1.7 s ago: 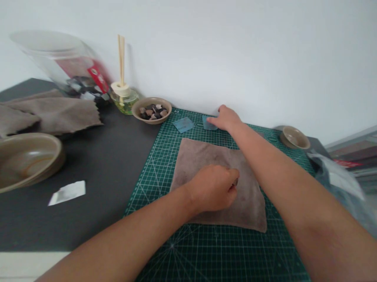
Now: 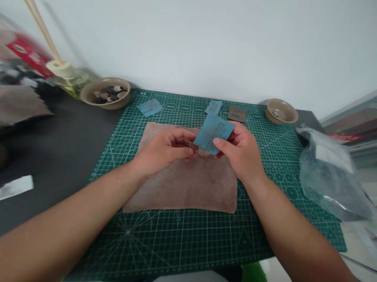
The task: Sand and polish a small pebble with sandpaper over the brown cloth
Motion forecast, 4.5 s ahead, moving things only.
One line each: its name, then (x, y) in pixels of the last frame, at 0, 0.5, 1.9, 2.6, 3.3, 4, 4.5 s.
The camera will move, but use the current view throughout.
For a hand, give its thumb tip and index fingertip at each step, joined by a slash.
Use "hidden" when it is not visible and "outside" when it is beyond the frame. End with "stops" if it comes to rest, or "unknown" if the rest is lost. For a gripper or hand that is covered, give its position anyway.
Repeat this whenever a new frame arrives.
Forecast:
small brown pebble: (194, 147) (196, 147) hidden hidden hidden (195, 160) hidden
blue-backed white sandpaper square: (213, 134) (217, 140) (207, 148) (210, 152) (202, 155) (208, 149) (206, 154)
left hand: (196, 155)/(202, 144) (199, 156)/(200, 144) (196, 161)/(193, 164) (200, 169)/(192, 163) (197, 169)/(193, 169) (199, 169)/(191, 167) (196, 168)/(189, 170)
right hand: (212, 140)/(217, 130) (209, 145)/(213, 140) (195, 157)/(206, 154) (196, 162)/(209, 157) (191, 166)/(207, 157) (196, 157)/(210, 152) (193, 164)/(209, 156)

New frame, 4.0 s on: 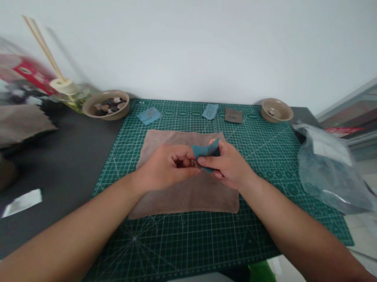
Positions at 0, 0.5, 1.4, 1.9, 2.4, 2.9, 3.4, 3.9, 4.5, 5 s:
small brown pebble: (195, 164) hidden hidden hidden (196, 162) (197, 162) (196, 163) (197, 169) (173, 133) (196, 155)
blue-backed white sandpaper square: (206, 153) (204, 157) (205, 153) (206, 158) (209, 158) (210, 151) (222, 144) (223, 150) (212, 154) (204, 173)
left hand: (199, 172)/(192, 171) (196, 171)/(190, 173) (198, 169)/(194, 170) (197, 170)/(194, 170) (199, 168)/(198, 165) (202, 172)/(198, 165) (195, 173)/(203, 156) (196, 182)/(205, 163) (175, 140)/(177, 130) (198, 164)/(200, 154)
right hand: (196, 160)/(209, 155) (193, 167)/(209, 158) (193, 164)/(208, 156) (194, 170)/(210, 158) (194, 168)/(211, 158) (198, 163)/(209, 156) (217, 148)/(217, 152) (217, 155)/(214, 160) (207, 156)/(212, 148) (213, 169)/(198, 174)

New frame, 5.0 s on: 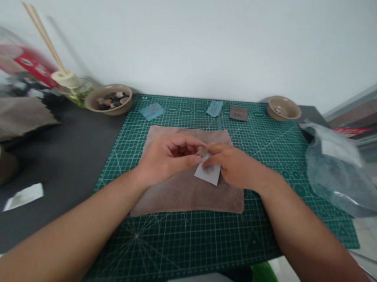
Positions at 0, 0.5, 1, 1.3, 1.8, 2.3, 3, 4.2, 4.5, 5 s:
small brown pebble: (201, 152) (205, 156) (212, 156) (210, 158) (211, 157) (206, 160) (207, 160) (202, 169) (205, 163) (206, 162)
blue-backed white sandpaper square: (208, 171) (210, 171) (210, 171) (211, 175) (200, 162) (202, 167) (204, 168) (200, 175) (202, 172) (202, 172)
left hand: (203, 161)/(205, 151) (209, 160)/(199, 173) (204, 157)/(204, 157) (207, 167)/(207, 162) (193, 158)/(196, 159) (198, 162)/(204, 157) (202, 170)/(202, 165) (199, 172)/(200, 167) (202, 178)/(203, 163) (201, 180)/(204, 160)
right hand: (218, 167)/(202, 172) (204, 171)/(202, 145) (212, 160)/(209, 156) (210, 163)/(206, 158) (208, 164)/(209, 160) (206, 165)/(205, 161) (206, 164)/(204, 161) (204, 169)/(206, 174) (205, 166)/(208, 167) (203, 166)/(206, 163)

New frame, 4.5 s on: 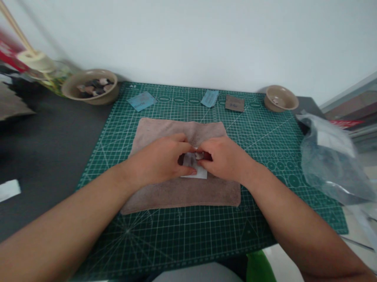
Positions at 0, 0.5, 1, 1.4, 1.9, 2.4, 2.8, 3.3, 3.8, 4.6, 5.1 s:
small brown pebble: (199, 156) (200, 154) (200, 153) (201, 153) (201, 152) (200, 153) (198, 161) (203, 156) (202, 161) (199, 164) (199, 164)

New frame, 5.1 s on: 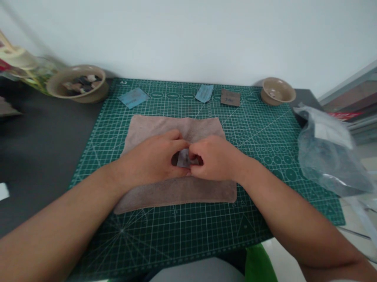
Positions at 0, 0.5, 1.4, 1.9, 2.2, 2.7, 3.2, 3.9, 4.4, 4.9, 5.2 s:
small brown pebble: (193, 161) (196, 152) (196, 153) (198, 150) (199, 150) (197, 154) (193, 163) (201, 151) (193, 164) (198, 151) (199, 150)

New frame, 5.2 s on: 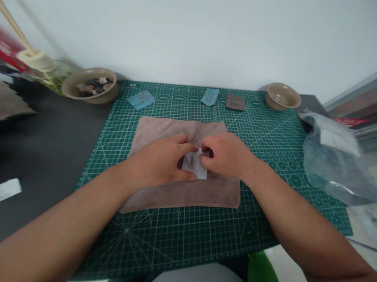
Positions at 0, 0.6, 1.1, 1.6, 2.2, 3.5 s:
small brown pebble: (205, 154) (208, 151) (198, 168) (205, 155) (208, 153) (200, 166)
right hand: (201, 157)/(204, 158) (204, 156)/(206, 157) (198, 169)/(202, 170) (201, 160)/(204, 160) (203, 158)/(206, 160) (200, 166)/(203, 167)

